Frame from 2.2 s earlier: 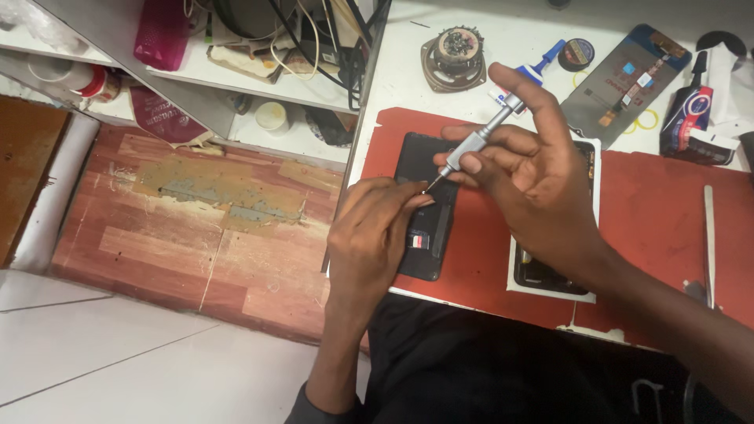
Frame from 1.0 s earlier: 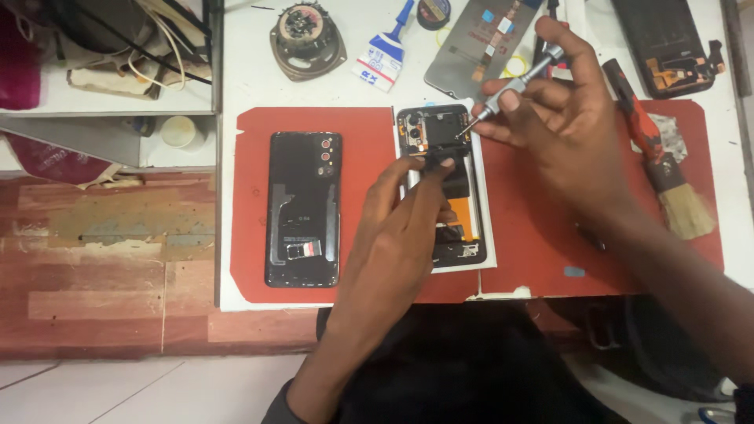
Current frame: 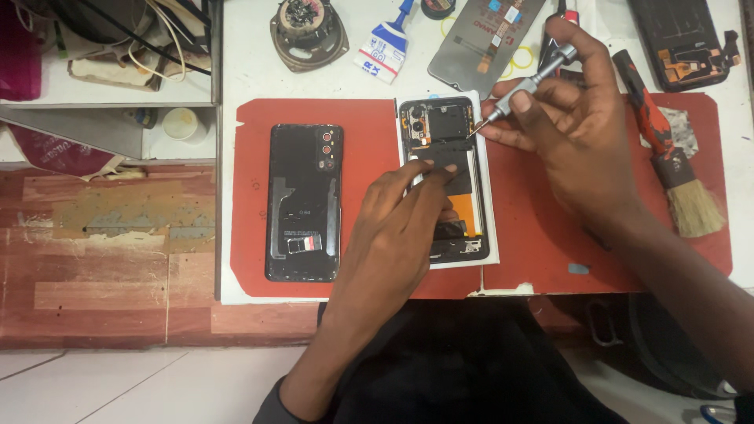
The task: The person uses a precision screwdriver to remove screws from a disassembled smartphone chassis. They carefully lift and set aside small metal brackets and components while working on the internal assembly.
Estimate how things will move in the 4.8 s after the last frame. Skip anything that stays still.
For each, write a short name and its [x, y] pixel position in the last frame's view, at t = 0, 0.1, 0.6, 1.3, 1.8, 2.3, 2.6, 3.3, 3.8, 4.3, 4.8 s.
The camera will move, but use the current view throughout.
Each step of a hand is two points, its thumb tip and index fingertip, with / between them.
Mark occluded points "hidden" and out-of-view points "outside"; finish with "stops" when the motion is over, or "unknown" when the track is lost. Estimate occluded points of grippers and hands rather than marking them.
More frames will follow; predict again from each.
silver precision screwdriver: [522, 91] [522, 91] [523, 92] [525, 92] [528, 91] [504, 112] [498, 113] [504, 104] [528, 166] [523, 177] [534, 175]
left hand: [434, 213]/[447, 176] [438, 215]/[444, 186] [439, 215]/[444, 183] [436, 215]/[446, 179] [439, 214]/[446, 179] [440, 215]/[443, 185] [436, 214]/[443, 197] [406, 200]/[417, 195] [403, 201]/[420, 194] [402, 205]/[420, 194] [414, 206]/[427, 200]
right hand: [517, 100]/[553, 26] [519, 99]/[554, 27] [520, 99]/[554, 28] [522, 101]/[558, 28] [524, 108]/[568, 26] [536, 116]/[499, 81] [507, 112]/[493, 81] [493, 121]/[511, 43] [505, 176]/[609, 88] [501, 187]/[600, 118] [514, 184]/[620, 119]

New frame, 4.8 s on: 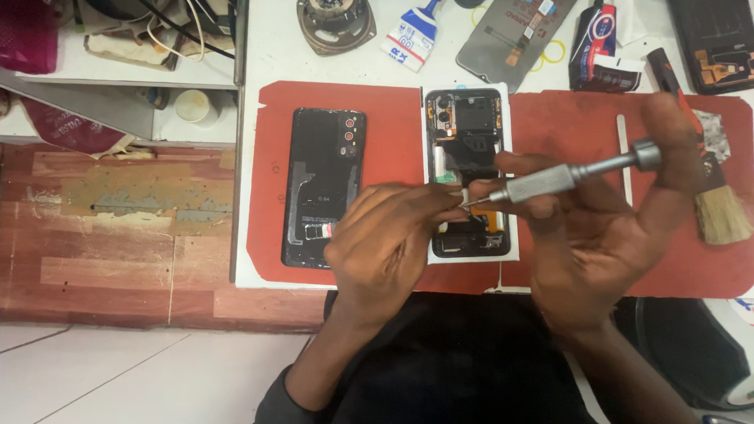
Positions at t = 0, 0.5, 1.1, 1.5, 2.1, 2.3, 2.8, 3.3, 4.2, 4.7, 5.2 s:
silver precision screwdriver: [560, 178] [559, 178] [556, 180] [553, 179] [591, 56] [531, 43] [490, 41] [486, 42] [465, 48] [463, 49] [457, 50]
left hand: [432, 204]/[447, 199] [440, 204]/[445, 196] [444, 206]/[447, 197] [444, 203]/[448, 197] [438, 200]/[445, 196] [447, 211]/[450, 193] [453, 205]/[448, 184] [450, 206]/[447, 186] [446, 205]/[445, 182] [453, 201]/[442, 189] [454, 203]/[441, 190]
right hand: [539, 186]/[657, 125] [536, 187]/[651, 116] [534, 188]/[646, 118] [532, 187]/[640, 114] [582, 78]/outside [521, 65]/outside [474, 57]/outside [473, 63]/outside [464, 71]/outside [461, 73]/[466, 8] [465, 68]/[447, 5]

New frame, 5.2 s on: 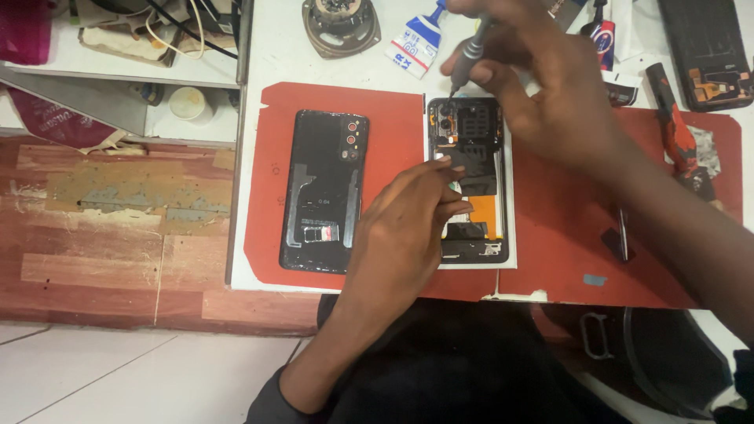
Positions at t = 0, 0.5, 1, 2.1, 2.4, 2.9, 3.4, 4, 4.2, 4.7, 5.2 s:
silver precision screwdriver: [471, 52] [472, 54] [484, 50] [521, 169] [533, 165] [571, 116] [570, 36] [565, 45] stops
left hand: [461, 203]/[449, 189] [459, 202]/[448, 195] [432, 205]/[445, 204] [414, 205]/[425, 195] [419, 205]/[424, 194] [413, 204]/[427, 195] [459, 220]/[481, 168] [475, 210]/[477, 164] [478, 212]/[477, 163] [478, 210]/[478, 168] [480, 209]/[474, 174]
right hand: [478, 70]/[464, 8] [462, 80]/[465, 12] [475, 72]/outside [523, 204]/[579, 94] [522, 180]/[602, 79] [546, 130]/[628, 20] [576, 46]/outside [567, 58]/outside [563, 54]/outside [560, 55]/outside [558, 52]/outside

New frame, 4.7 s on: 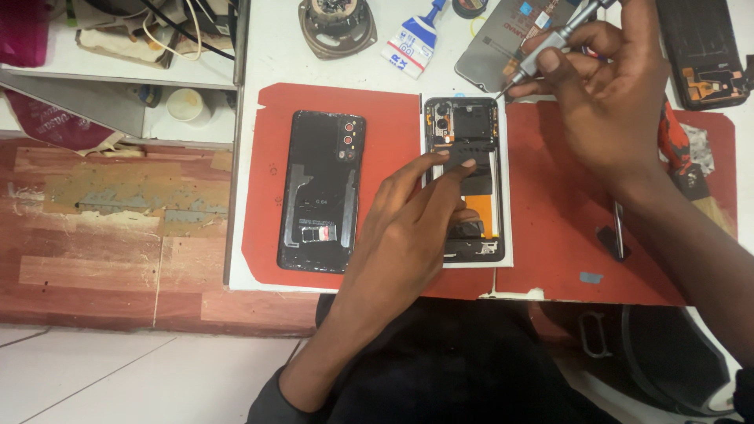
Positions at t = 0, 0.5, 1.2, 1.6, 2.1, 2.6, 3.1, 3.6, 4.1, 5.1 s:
silver precision screwdriver: [551, 45] [551, 45] [552, 46] [553, 46] [553, 46] [555, 47] [553, 47] [550, 49] [552, 48] [531, 59]
right hand: [549, 56]/outside [547, 53]/outside [544, 51]/outside [547, 52]/outside [547, 51]/outside [548, 59]/outside [546, 54]/outside [542, 55]/outside [551, 56]/outside [520, 86]/[531, 31]

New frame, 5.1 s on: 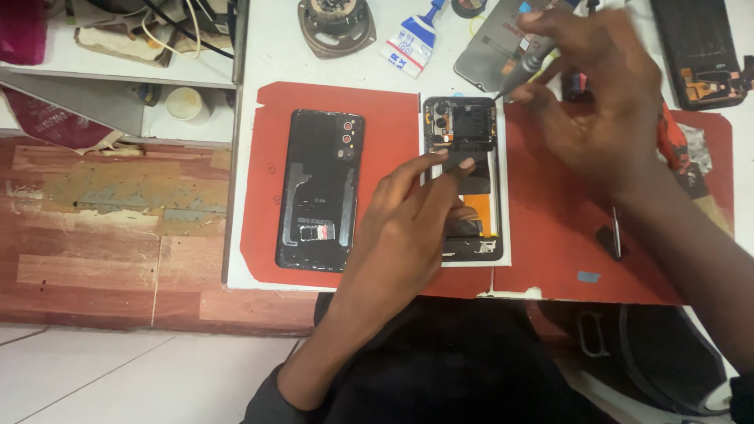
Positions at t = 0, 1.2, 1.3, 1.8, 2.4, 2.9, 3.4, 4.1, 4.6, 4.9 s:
silver precision screwdriver: [533, 57] [524, 66] [550, 62] [536, 151] [528, 155] [556, 83] [483, 78] [483, 81] [450, 111] [447, 104]
left hand: [463, 207]/[464, 172] [461, 217]/[456, 192] [441, 214]/[447, 204] [419, 199]/[433, 191] [422, 199]/[434, 193] [435, 199]/[444, 197] [453, 204]/[446, 162] [454, 204]/[447, 167] [451, 203]/[443, 176] [451, 203]/[444, 172]
right hand: [521, 83]/[532, 28] [528, 82]/[533, 14] [530, 80]/[574, 5] [526, 159]/[602, 75] [515, 170]/[582, 76] [550, 92]/[616, 4] [474, 96]/[505, 15] [470, 101]/[511, 19] [456, 127]/[436, 83] [451, 133]/[436, 80]

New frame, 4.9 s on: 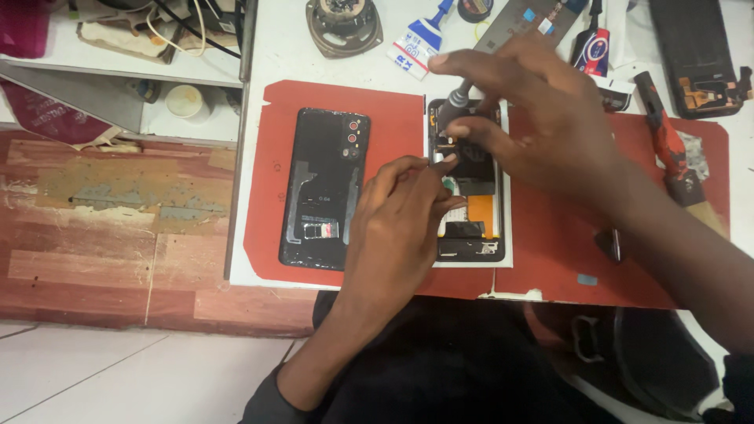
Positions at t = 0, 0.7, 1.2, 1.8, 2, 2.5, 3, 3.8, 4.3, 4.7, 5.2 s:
silver precision screwdriver: [456, 100] [455, 104] [462, 91] [533, 104] [526, 122] [523, 131] [588, 90] [530, 43] [515, 54] [508, 69] [526, 55]
black flexible antenna cover flap: [474, 168] [477, 159] [480, 143] [470, 103] [473, 99] [474, 105] [481, 136] [479, 165] stops
left hand: [457, 200]/[451, 169] [479, 223]/[472, 209] [469, 211]/[473, 166] [460, 176]/[463, 131] [460, 175]/[462, 128] [460, 179]/[463, 129] [420, 170]/[435, 167] [477, 190]/[457, 185] [485, 206]/[464, 198] [487, 200]/[464, 195] [489, 199]/[464, 198]
right hand: [459, 129]/[446, 76] [457, 120]/[444, 77] [466, 108]/[455, 37] [516, 123]/[583, 22] [508, 140]/[578, 48] [510, 148]/[571, 65] [583, 104]/[682, 9] [513, 55]/outside [493, 69]/outside [487, 85]/[541, 9] [510, 69]/outside

